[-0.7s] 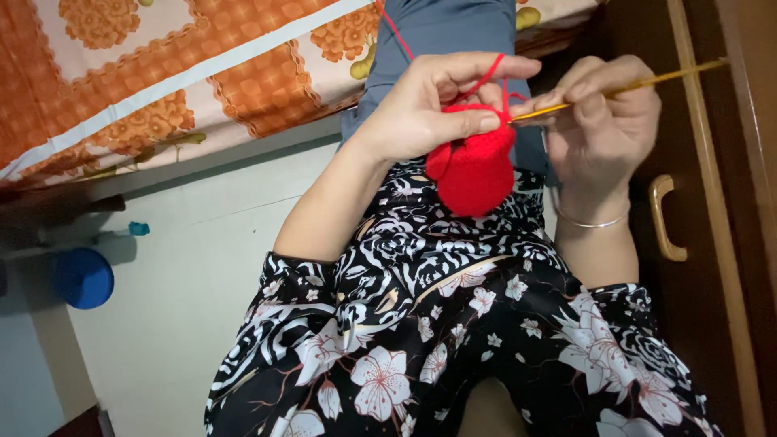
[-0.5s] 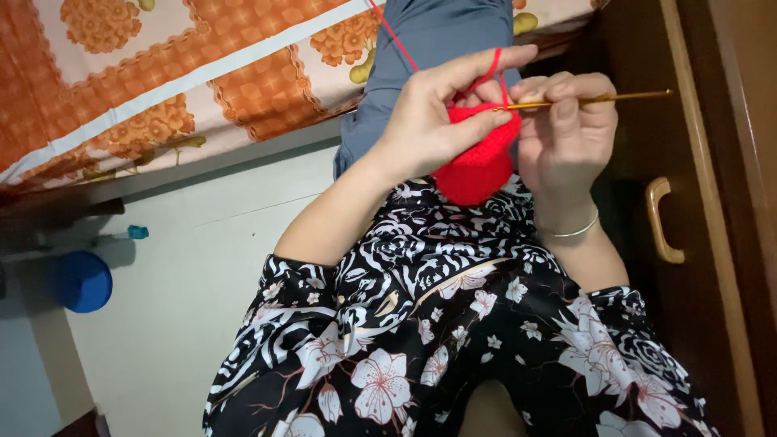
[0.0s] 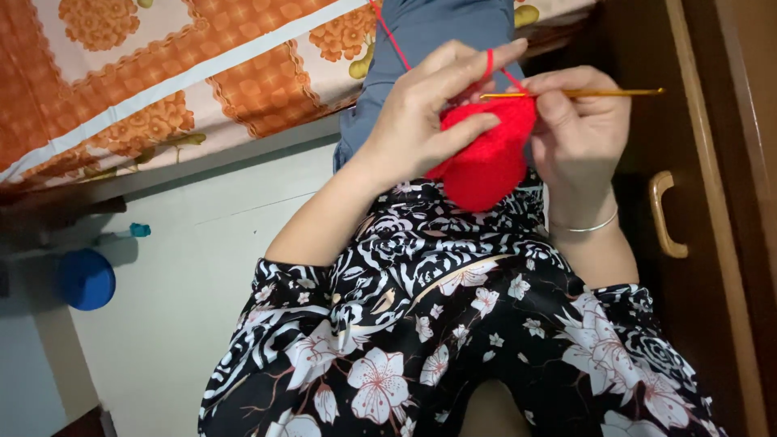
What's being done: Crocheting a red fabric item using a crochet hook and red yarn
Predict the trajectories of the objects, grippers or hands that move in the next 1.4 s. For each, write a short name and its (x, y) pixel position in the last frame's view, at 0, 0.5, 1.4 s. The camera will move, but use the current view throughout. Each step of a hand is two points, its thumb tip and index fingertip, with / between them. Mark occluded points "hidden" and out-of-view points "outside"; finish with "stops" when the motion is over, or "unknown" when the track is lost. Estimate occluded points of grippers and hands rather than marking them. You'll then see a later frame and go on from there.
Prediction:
red crocheted fabric piece: (486, 155) (484, 165) (473, 168)
gold crochet hook: (572, 93) (568, 83) (565, 73)
left hand: (491, 121)/(516, 49) (476, 109)/(499, 52) (412, 142)/(476, 60)
right hand: (548, 96)/(544, 86) (555, 90)/(547, 82) (531, 86)/(529, 76)

